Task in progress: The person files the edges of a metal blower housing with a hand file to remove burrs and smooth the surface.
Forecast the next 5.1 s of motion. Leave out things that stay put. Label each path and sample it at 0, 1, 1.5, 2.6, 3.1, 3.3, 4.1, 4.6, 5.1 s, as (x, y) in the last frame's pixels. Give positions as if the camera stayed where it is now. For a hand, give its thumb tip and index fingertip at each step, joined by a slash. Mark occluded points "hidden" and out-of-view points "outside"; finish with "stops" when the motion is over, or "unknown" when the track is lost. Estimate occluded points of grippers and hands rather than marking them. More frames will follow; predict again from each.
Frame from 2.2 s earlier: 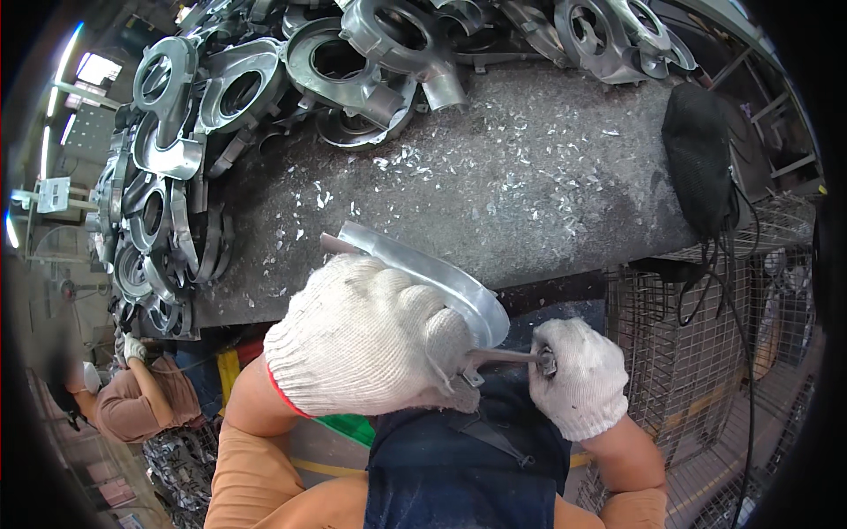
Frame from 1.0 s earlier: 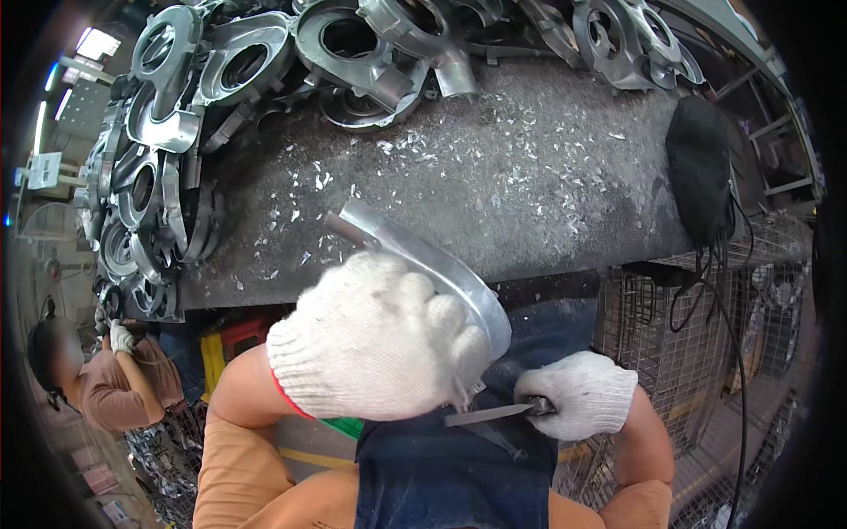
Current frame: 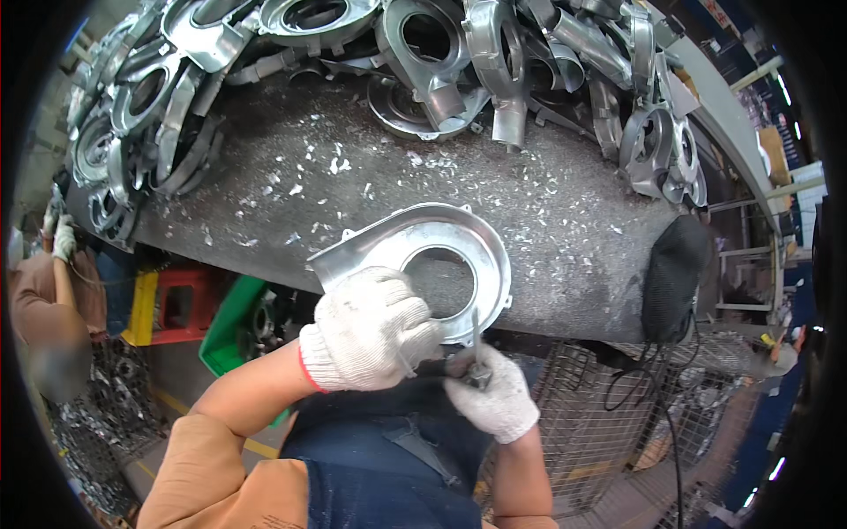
silver metal blower housing: (423, 258) (427, 278) (421, 274) (424, 271) (423, 294) (425, 294) (441, 323) (430, 309) (436, 310)
metal hand file: (476, 349) (508, 351) (502, 338) (477, 345) (476, 349) (468, 354) (437, 398) (450, 400) (461, 399)
left hand: (419, 357)/(433, 335) (441, 381)/(449, 362) (458, 358)/(458, 341) (357, 318)/(375, 282) (369, 329)/(371, 308) (372, 324)/(373, 305) (354, 361)/(382, 340) (361, 355)/(382, 322) (365, 352)/(381, 326)
right hand: (445, 386)/(450, 372) (472, 360)/(488, 347) (488, 349)/(499, 337) (453, 387)/(457, 370) (465, 355)/(477, 342) (447, 379)/(448, 362) (466, 421)/(457, 408) (458, 418)/(457, 409) (474, 408)/(474, 396)

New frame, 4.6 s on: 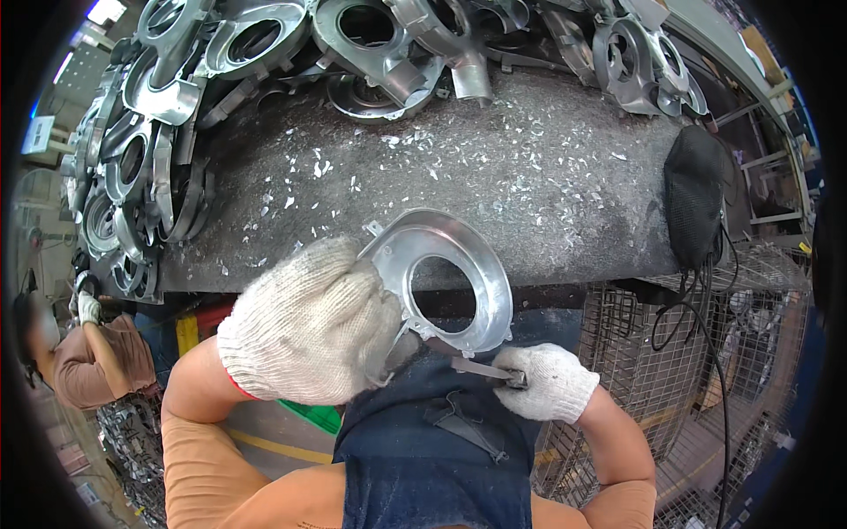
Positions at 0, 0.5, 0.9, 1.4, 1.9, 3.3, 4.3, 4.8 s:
silver metal blower housing: (434, 282) (439, 281) (446, 285) (443, 284) (443, 269) (466, 299) (482, 302) (480, 298)
metal hand file: (490, 372) (500, 368) (489, 346) (486, 336) (542, 339) (549, 344) (559, 342) (534, 336)
left hand: (378, 342)/(386, 305) (380, 338)/(386, 309) (404, 343)/(401, 320) (415, 355)/(406, 332) (392, 321)/(390, 299) (467, 368)/(450, 363) (477, 395)/(468, 366) (481, 391)/(474, 370)
right hand: (501, 388)/(499, 379) (514, 375)/(512, 363) (500, 349)/(505, 333) (498, 336)/(507, 318) (530, 354)/(534, 344) (516, 373)/(521, 359) (505, 377)/(511, 362) (488, 377)/(497, 360)

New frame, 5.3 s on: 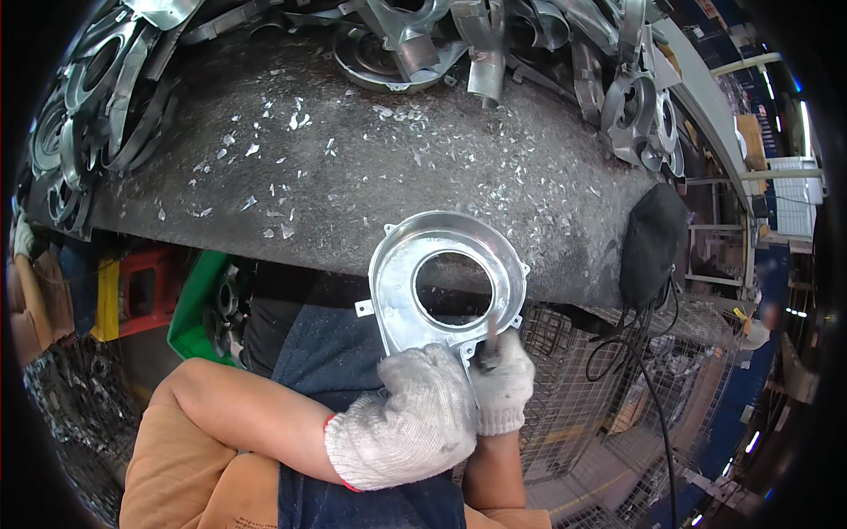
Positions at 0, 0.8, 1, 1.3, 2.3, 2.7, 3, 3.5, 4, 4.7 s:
silver metal blower housing: (442, 291) (436, 284) (434, 285) (419, 288) (375, 261) (382, 270) (389, 279) (393, 258) (398, 254) (260, 224)
metal hand file: (491, 337) (470, 345) (448, 361) (426, 395) (438, 342) (381, 301) (444, 321) (374, 322) (379, 305) (362, 283)
left hand: (425, 379)/(417, 364) (418, 398)/(417, 356) (407, 397)/(411, 351) (386, 386)/(388, 337) (312, 330)/(314, 294) (316, 334)/(317, 309) (316, 348)/(324, 321) (310, 325)/(313, 308) (342, 311)/(326, 283) (211, 277)/(225, 265)
right hand: (462, 346)/(474, 342) (447, 355)/(453, 347) (423, 390)/(425, 376) (412, 419)/(404, 405) (406, 398)/(402, 371) (362, 358)/(361, 337) (402, 390)/(403, 373) (357, 374)/(361, 356) (365, 355)/(367, 338) (396, 346)/(395, 294)

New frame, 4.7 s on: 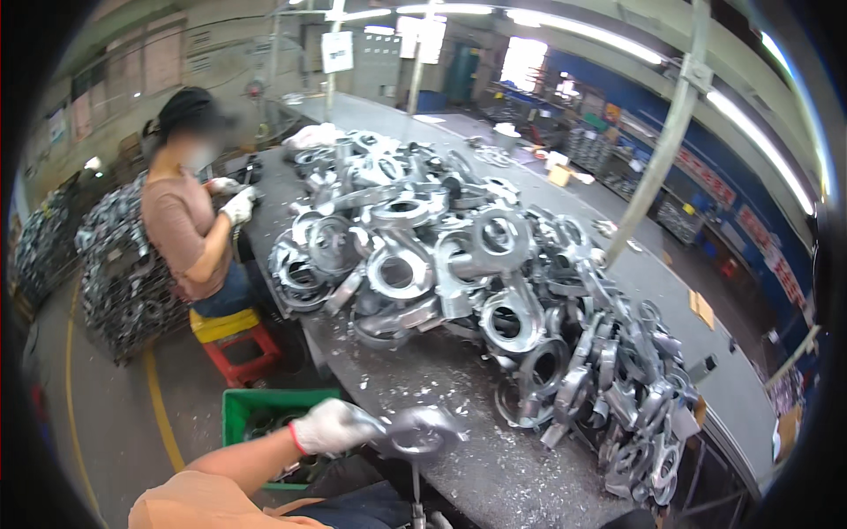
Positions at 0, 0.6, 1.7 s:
silver metal blower housing: (413, 434) (242, 434) hidden
metal hand file: (417, 493) (424, 489) outside
silver metal blower housing: (543, 374) (543, 374) (534, 394)
left hand: (370, 433)/(376, 433) (249, 433)/(239, 425) (498, 425)/(504, 423)
right hand: outside/(429, 510) outside/(428, 504) outside

